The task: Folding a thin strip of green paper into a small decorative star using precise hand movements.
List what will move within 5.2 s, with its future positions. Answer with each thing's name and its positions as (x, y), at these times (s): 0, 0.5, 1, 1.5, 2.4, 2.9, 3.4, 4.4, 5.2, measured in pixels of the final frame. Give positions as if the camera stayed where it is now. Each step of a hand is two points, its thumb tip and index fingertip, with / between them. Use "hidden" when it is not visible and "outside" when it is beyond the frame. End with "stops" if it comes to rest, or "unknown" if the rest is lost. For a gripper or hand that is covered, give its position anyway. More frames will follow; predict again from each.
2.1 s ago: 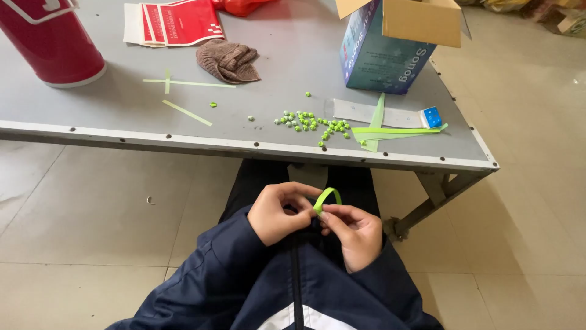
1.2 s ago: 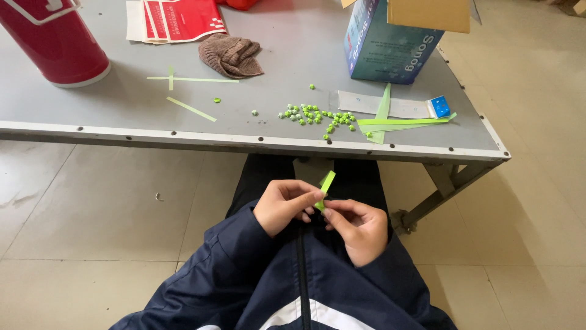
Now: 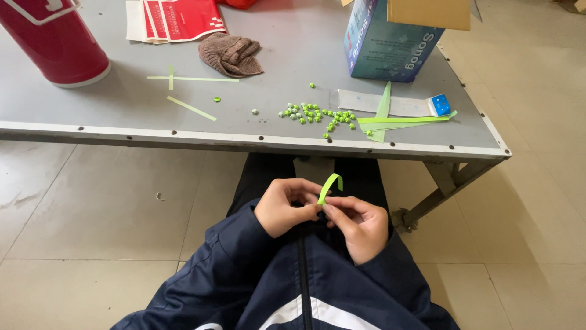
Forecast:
left hand: (324, 209)/(326, 192) (321, 191)/(321, 191) (322, 192)/(321, 192) (317, 197)/(322, 197) (322, 199)/(321, 197) (327, 196)/(324, 195) (328, 198)/(324, 195) (322, 199)/(321, 195) (319, 199)/(319, 198)

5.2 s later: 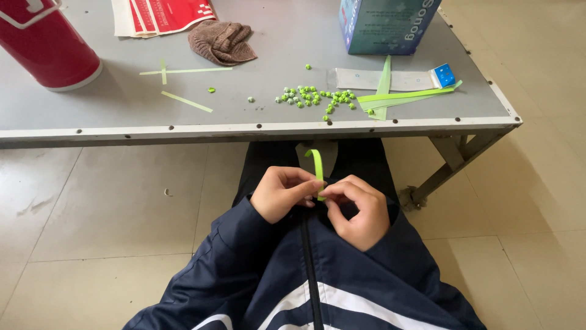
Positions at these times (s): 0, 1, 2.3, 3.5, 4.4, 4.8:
bright green paper strip: (319, 169) (333, 170) (344, 240) (351, 231) (349, 227) (353, 227)
left hand: (321, 184)/(321, 183) (328, 187)/(330, 187) (326, 187)/(333, 176) (325, 178)/(325, 175) stops
right hand: (327, 199)/(320, 195) (329, 197)/(334, 181) (326, 188)/(335, 195) (326, 190)/(330, 183) (326, 193)/(331, 185) (329, 192)/(334, 181)

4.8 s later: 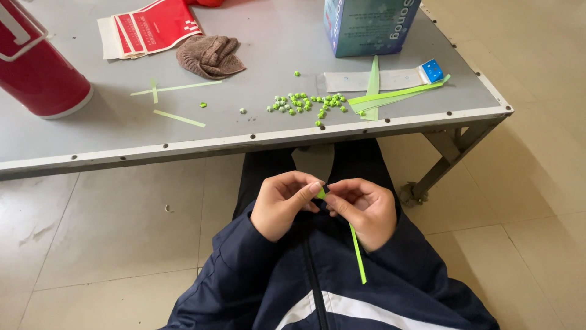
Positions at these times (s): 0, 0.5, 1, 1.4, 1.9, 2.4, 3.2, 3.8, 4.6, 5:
bright green paper strip: (353, 231) (352, 229) (352, 229) (350, 229) (351, 227) (353, 228) (352, 227) (321, 201) (321, 195) (322, 195)
left hand: (320, 184)/(320, 183) (323, 190)/(325, 183) (320, 188)/(322, 185) (320, 190)/(330, 191) (322, 186)/(324, 182) (326, 193)/(331, 187) (327, 204)/(328, 192) (318, 197)/(319, 190) (319, 187)/(325, 185) (320, 186)/(320, 180)

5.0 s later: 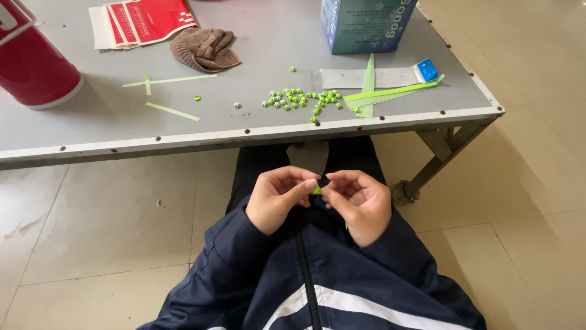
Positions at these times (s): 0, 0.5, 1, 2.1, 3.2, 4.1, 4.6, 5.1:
left hand: (317, 181)/(316, 175) (321, 185)/(322, 176) (318, 182)/(320, 177) (319, 179)/(323, 173) (321, 179)/(322, 173) (322, 180)/(324, 174) (314, 174)/(319, 177) (313, 182)/(326, 183)
right hand: (324, 191)/(329, 176) (324, 191)/(329, 177) (330, 189)/(335, 175) (329, 188)/(334, 174) (332, 184)/(339, 173) (330, 187)/(336, 179) (330, 187)/(337, 178) (337, 191)/(341, 177)

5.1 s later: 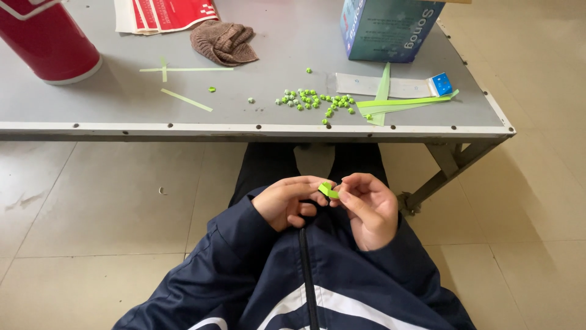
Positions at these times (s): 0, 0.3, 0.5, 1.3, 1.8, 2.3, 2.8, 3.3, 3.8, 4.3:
left hand: (319, 184)/(331, 185) (322, 196)/(334, 175) (326, 198)/(330, 182) (321, 198)/(324, 182) (328, 191)/(327, 178) (325, 193)/(329, 182) (325, 193)/(331, 190) (325, 183)/(328, 180) (329, 179)/(331, 177) (330, 192)/(335, 179)
right hand: (342, 195)/(346, 181) (347, 194)/(348, 181) (349, 194)/(349, 180) (357, 192)/(354, 180) (340, 187)/(341, 178) (331, 197)/(333, 198) (326, 198)/(334, 199) (329, 192)/(330, 191) (333, 188)/(332, 185) (335, 188)/(332, 189)

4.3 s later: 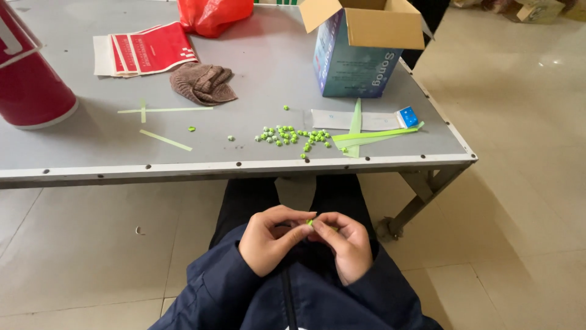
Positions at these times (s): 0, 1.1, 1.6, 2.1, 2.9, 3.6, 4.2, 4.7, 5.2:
left hand: (311, 229)/(314, 215) (313, 239)/(311, 221) (305, 224)/(307, 214) (308, 228)/(314, 223) (303, 213)/(309, 215) (313, 224)/(312, 212) (307, 223)/(309, 215) (315, 227)/(313, 215) (315, 243)/(310, 221)
right hand: (316, 223)/(313, 224) (311, 229)/(312, 226) (311, 228)/(315, 224) (304, 236)/(315, 231) (309, 226)/(313, 221) (315, 224)/(321, 219) (310, 232)/(317, 221) (307, 236)/(317, 221) (306, 241)/(316, 229)

